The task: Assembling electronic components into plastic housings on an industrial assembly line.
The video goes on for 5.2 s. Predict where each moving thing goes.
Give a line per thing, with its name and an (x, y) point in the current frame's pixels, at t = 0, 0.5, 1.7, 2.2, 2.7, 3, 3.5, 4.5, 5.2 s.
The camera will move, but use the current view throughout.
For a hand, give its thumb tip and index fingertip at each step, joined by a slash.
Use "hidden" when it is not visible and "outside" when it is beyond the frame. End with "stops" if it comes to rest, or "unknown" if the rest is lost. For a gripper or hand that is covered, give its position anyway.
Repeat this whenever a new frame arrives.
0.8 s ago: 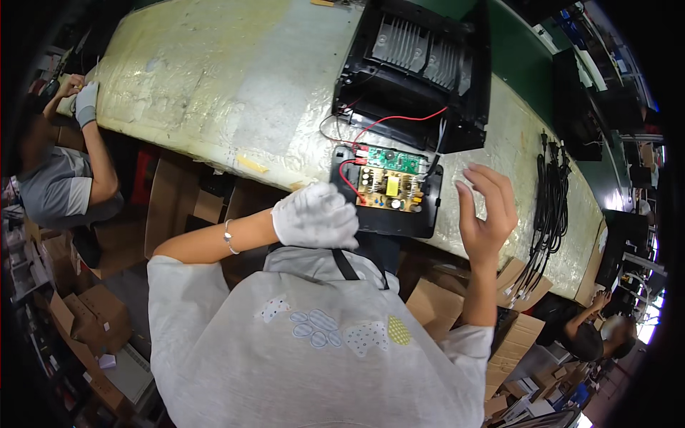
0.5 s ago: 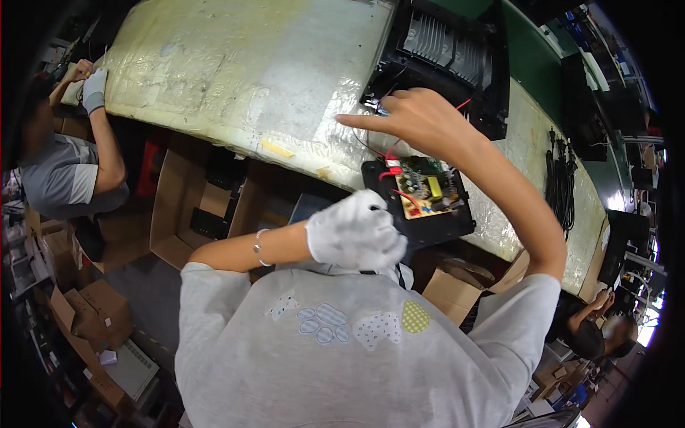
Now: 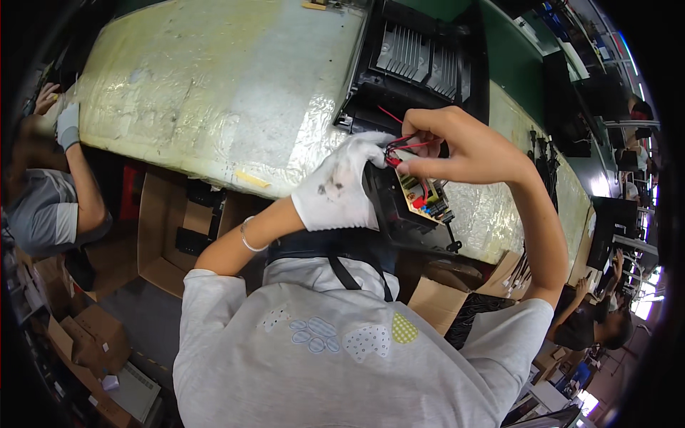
black plastic cover with circuit boards: (409, 205) (444, 164) (438, 153) (439, 158) (436, 154) (454, 181) (478, 64) (559, 17) (559, 17)
black housing with metal heat sink: (420, 73) (420, 73) (420, 73) (420, 73) (420, 73) (420, 73) (421, 99) (524, 31) (524, 31)
left hand: (391, 201)/(376, 165) (396, 181)/(400, 157) (384, 175)/(392, 157) (387, 174)/(391, 154) (383, 175)/(397, 153) (391, 175)/(401, 148) (412, 99)/(394, 30) (452, 34)/outside (416, 110)/(413, 78)
right hand: (406, 169)/(421, 148) (439, 149)/(432, 106) (431, 166)/(420, 152) (436, 154)/(423, 139) (453, 188)/(474, 167) (474, 229)/(505, 220) (513, 48)/(513, 41) (530, 69)/(542, 56) unknown

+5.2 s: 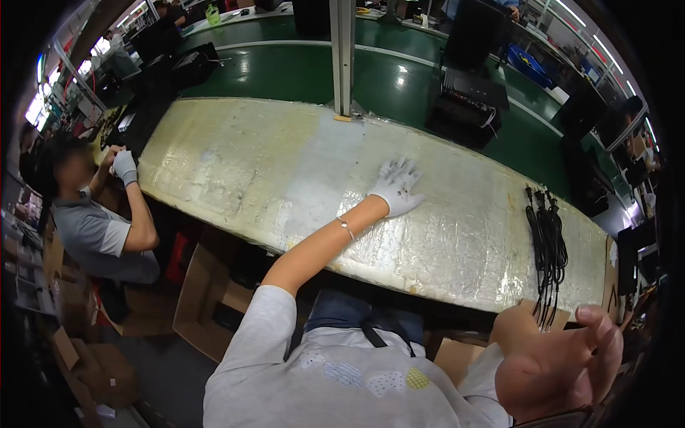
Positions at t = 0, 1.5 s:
left hand: (423, 196)/(418, 169) (408, 164)/(410, 145)
right hand: (559, 386)/(579, 372) (414, 165)/(416, 158)

